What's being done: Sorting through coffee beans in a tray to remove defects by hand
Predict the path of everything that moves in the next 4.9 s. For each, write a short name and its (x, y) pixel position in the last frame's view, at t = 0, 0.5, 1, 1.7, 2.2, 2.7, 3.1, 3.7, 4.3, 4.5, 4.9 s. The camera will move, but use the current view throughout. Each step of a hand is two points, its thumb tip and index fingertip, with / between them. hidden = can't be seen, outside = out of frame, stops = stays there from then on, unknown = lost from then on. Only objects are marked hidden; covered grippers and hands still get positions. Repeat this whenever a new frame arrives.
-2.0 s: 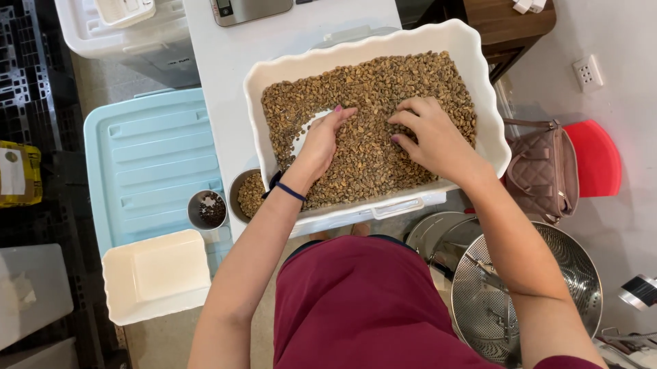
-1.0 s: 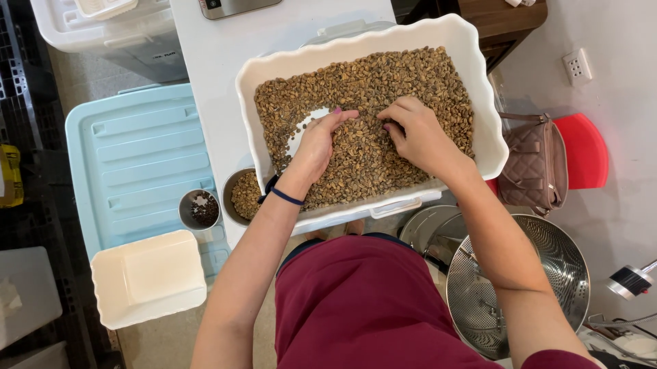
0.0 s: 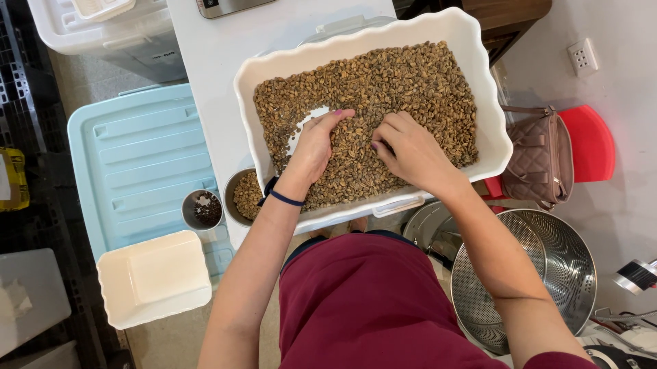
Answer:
left hand: (338, 111)/(355, 109) (336, 112)/(350, 109) (335, 113)/(351, 109) (334, 112)/(350, 110) (335, 112)/(346, 110) (335, 111)/(346, 108) (335, 115)/(344, 107) (336, 121)/(343, 116) (335, 121)/(347, 123) stops
right hand: (379, 145)/(379, 145) (393, 130)/(374, 129) (376, 128)/(365, 129) (392, 142)/(378, 142) (358, 148)/(351, 143) (366, 142)/(363, 142) (383, 136)/(380, 138) (386, 156)/(376, 150) (365, 159)/(354, 154) (358, 158)/(351, 154) (364, 152)/(359, 156)

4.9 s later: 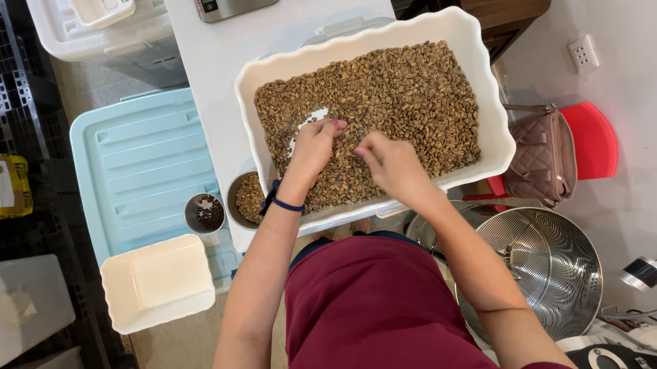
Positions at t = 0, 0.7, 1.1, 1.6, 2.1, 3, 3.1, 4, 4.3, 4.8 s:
right hand: (366, 152)/(361, 156) (351, 160)/(338, 158) (340, 161)/(334, 158) (407, 134)/(392, 142) (382, 149)/(368, 142) (396, 137)/(386, 145) (402, 139)/(390, 150) (394, 137)/(384, 133) (393, 132)/(387, 132) (416, 142)/(403, 154)

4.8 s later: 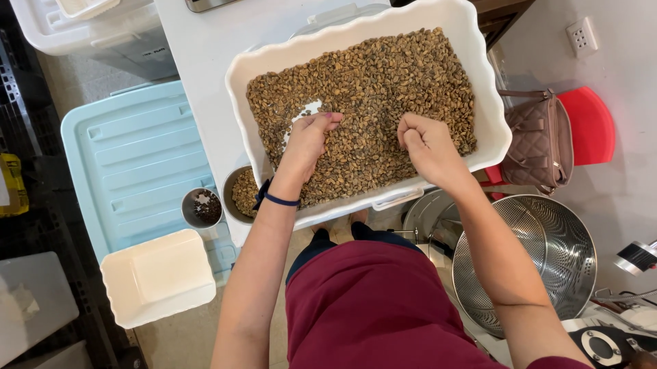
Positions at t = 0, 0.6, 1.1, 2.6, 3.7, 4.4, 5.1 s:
left hand: (329, 117)/(342, 116) (329, 113)/(341, 112) (330, 111)/(341, 109) (356, 178)/(331, 142) (327, 153)/(329, 146) (326, 149)/(327, 145) (326, 145)/(322, 140)
right hand: (411, 135)/(398, 148) (391, 152)/(381, 148) (399, 142)/(391, 143) (392, 142)/(393, 144) (356, 172)/(345, 170) (361, 168)/(354, 163) (374, 148)/(372, 148)

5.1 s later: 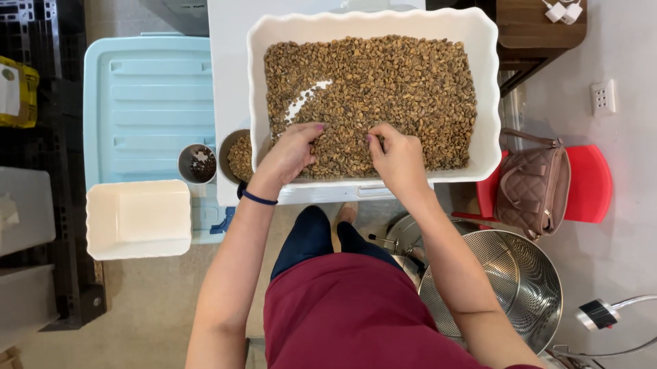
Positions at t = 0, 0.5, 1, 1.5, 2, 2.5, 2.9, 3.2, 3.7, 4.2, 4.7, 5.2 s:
pile of brown coffee beans: (370, 107) (336, 106) (323, 107) (346, 104) (364, 110) (363, 111) (357, 109) (346, 107) (337, 105) stops
left hand: (326, 125)/(326, 122) (306, 132)/(318, 120) (303, 142)/(310, 116) (322, 136)/(321, 104) (306, 80)/(285, 51) (317, 81)/(332, 76) (314, 90)/(332, 90) (311, 93)/(329, 89) (306, 96)/(323, 90) stops
right hand: (371, 140)/(369, 140) (350, 132)/(351, 132) (357, 131)/(358, 136) (371, 133)/(372, 131) (391, 139)/(391, 133) (385, 140)/(383, 139) (376, 139)/(374, 137) (334, 130)/(325, 127) (316, 123)/(310, 116) (346, 109)/(338, 114) (344, 122)/(330, 120) (320, 119)/(316, 115)

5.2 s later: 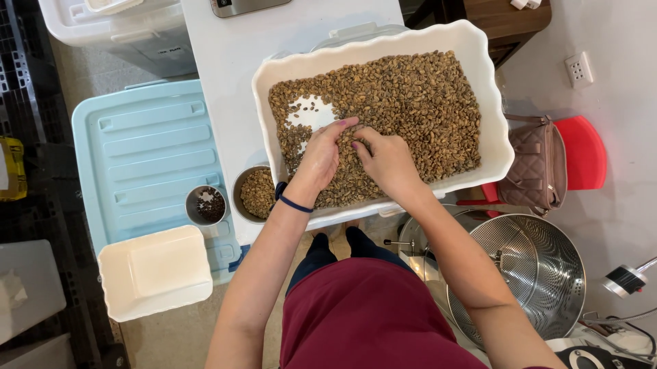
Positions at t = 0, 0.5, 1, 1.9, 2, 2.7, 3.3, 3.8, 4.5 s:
left hand: (343, 121)/(355, 114) (342, 120)/(356, 112) (318, 92)/(308, 75) (350, 99)/(364, 97) (346, 103)/(357, 101) (350, 104)/(356, 108) (358, 102)/(350, 108) (351, 102)/(351, 108) (349, 99)/(356, 105)
right hand: (360, 143)/(353, 139) (365, 145)/(362, 145) (417, 152)/(406, 163) (404, 157)/(399, 164) (405, 156)/(398, 163) (381, 124)/(372, 120) (368, 120)/(365, 121) (391, 118)/(381, 124) (355, 127)/(353, 131)

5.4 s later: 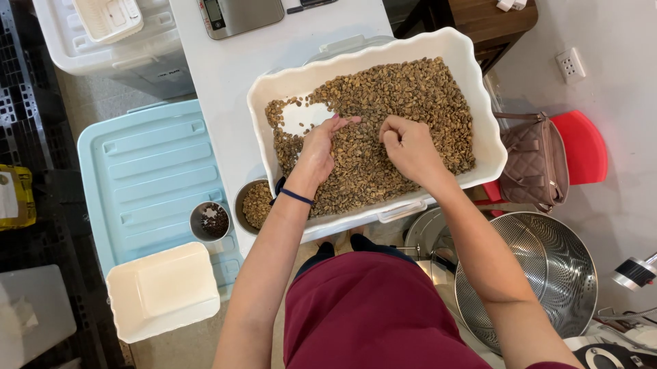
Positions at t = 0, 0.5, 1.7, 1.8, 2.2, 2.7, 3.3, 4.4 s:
right hand: (392, 134)/(377, 142) (364, 138)/(358, 139) (395, 155)/(384, 168) (389, 165)/(378, 177) (358, 176)/(348, 175) (361, 167)/(351, 165) (387, 124)/(380, 121) (373, 136)/(367, 143)

